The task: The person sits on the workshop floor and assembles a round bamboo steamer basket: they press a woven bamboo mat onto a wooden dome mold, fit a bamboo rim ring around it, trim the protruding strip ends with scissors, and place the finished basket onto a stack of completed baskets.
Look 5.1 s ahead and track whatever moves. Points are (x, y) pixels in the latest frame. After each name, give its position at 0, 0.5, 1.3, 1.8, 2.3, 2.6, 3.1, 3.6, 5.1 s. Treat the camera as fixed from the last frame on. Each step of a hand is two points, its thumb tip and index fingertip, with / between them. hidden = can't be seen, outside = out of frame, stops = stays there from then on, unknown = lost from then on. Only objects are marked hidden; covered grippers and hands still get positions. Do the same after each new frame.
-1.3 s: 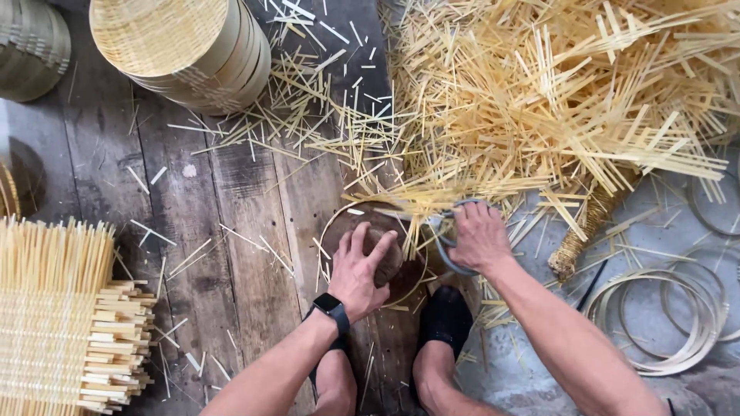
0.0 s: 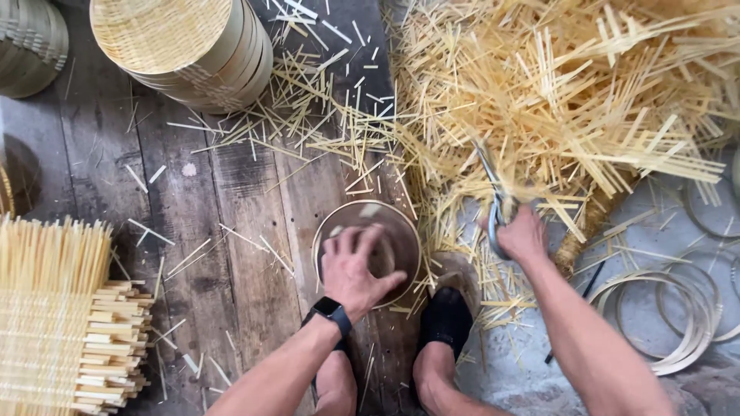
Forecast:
round dark wooden mold with knob: (370, 253) (373, 266) (376, 265) (380, 254) (378, 250) (397, 252) (392, 264) (485, 223) (519, 232)
shallow round woven bamboo basket: (368, 255) (373, 266) (376, 265) (380, 258) (378, 252) (386, 236) (381, 238) (351, 227) outside
left hand: (394, 281)/(382, 230) (380, 211)/(374, 206) (329, 254)/(326, 252) (337, 276)/(345, 275) (353, 284)/(354, 276) (350, 282)/(353, 251) (363, 241)/(367, 234) (301, 252)/(311, 245) (175, 60)/(193, 49)
right hand: (486, 226)/(509, 218) (417, 246)/(422, 238) (423, 270)/(425, 271) (430, 268)/(425, 274) (425, 263)/(426, 268) (407, 265)/(433, 231) (394, 277)/(412, 247) (477, 236)/(512, 205) (504, 245)/(540, 207)

